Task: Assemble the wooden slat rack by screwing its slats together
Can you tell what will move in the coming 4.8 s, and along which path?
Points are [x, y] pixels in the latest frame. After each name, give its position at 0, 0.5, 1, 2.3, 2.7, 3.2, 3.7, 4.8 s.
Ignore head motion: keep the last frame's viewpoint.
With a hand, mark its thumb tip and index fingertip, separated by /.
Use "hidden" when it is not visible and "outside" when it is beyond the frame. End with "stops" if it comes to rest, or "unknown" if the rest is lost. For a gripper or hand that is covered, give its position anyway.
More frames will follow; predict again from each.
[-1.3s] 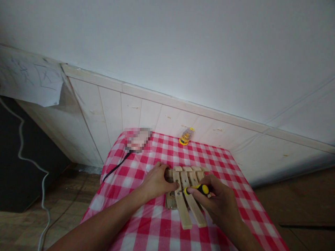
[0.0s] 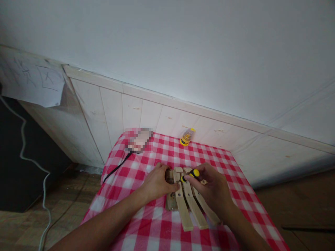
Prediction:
yellow and black screwdriver: [189, 175] [190, 177] [191, 176] [191, 179] [190, 177] [190, 175] [199, 177] [194, 191]
right hand: [189, 173]/[192, 175] [192, 179]/[185, 172] [187, 172]/[191, 173] [191, 180]/[185, 175] [186, 172]/[190, 175] [192, 175]/[187, 171] [193, 176]/[196, 174] [195, 189]/[197, 189]

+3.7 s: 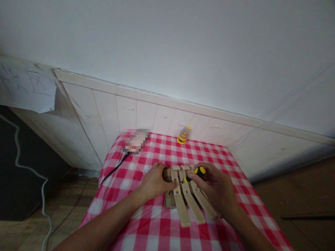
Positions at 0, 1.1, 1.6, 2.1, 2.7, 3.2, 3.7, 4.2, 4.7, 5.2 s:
yellow and black screwdriver: [194, 174] [190, 187] [189, 187] [191, 188] [192, 191] [191, 186] [188, 190] [191, 189] [189, 191] [191, 187]
right hand: [189, 172]/[192, 171] [191, 185]/[193, 185] [191, 189]/[184, 182] [189, 186]/[188, 186] [190, 183]/[191, 186] [191, 185]/[192, 186] [192, 192]/[182, 183] [188, 182]/[196, 190] [192, 192]/[182, 183] [182, 179]/[193, 185]

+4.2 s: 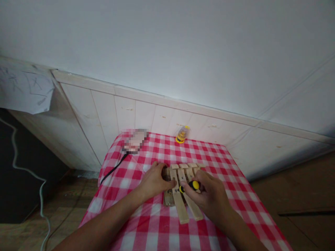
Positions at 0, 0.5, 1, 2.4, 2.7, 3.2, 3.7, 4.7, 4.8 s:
yellow and black screwdriver: [189, 186] [187, 188] [189, 184] [192, 173] [189, 172] [185, 169] [185, 170] [193, 173] [194, 177]
right hand: [186, 179]/[194, 187] [191, 190]/[181, 180] [180, 177]/[191, 183] [188, 168]/[194, 172] [185, 169]/[188, 170] [186, 168]/[182, 166] [179, 164]/[179, 167] [187, 167]/[194, 171] [189, 173]/[195, 175]

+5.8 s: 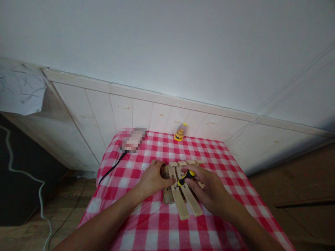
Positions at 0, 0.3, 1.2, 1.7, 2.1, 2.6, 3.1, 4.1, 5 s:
yellow and black screwdriver: [186, 177] [184, 183] [204, 171] [216, 171] [210, 180] [217, 183] [215, 177] [212, 169] [200, 166]
wooden slat rack: [185, 188] [185, 189] [187, 186] [186, 185] [184, 184] [191, 187] [185, 178] [181, 172] [176, 180]
left hand: [173, 179]/[166, 166] [172, 178]/[166, 166] [173, 178]/[166, 168] [169, 175]/[167, 170] [169, 174]/[167, 170] [174, 178]/[173, 177] [167, 186]/[170, 180] [168, 186]/[165, 176] [163, 187]/[154, 170]
right hand: [188, 178]/[180, 170] [183, 185]/[180, 179] [201, 165]/[209, 173] [217, 173]/[222, 178] [212, 186]/[212, 186] [215, 198]/[211, 192] [212, 166]/[209, 157] [209, 167]/[206, 159] [199, 167]/[198, 165]

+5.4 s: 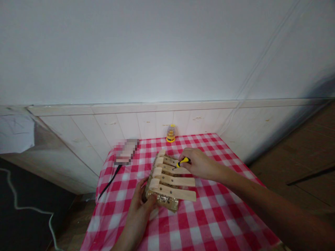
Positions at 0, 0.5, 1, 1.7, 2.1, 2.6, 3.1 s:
yellow and black screwdriver: [182, 162] [180, 165] [180, 163] [201, 138] [191, 151] [193, 152] [196, 164]
wooden slat rack: [170, 181] [170, 180] [169, 180] [161, 167] [161, 167] [162, 168] [165, 166]
left hand: [156, 190]/[148, 176] [157, 190]/[149, 176] [157, 191]/[149, 177] [151, 184]/[149, 173] [151, 180]/[152, 169] [151, 180]/[153, 168] [155, 179]/[143, 164]
right hand: [182, 162]/[178, 163] [181, 166]/[175, 169] [176, 160]/[182, 168] [200, 138]/[203, 146] [187, 151]/[188, 155] [190, 150]/[190, 155] [195, 165]/[197, 169]

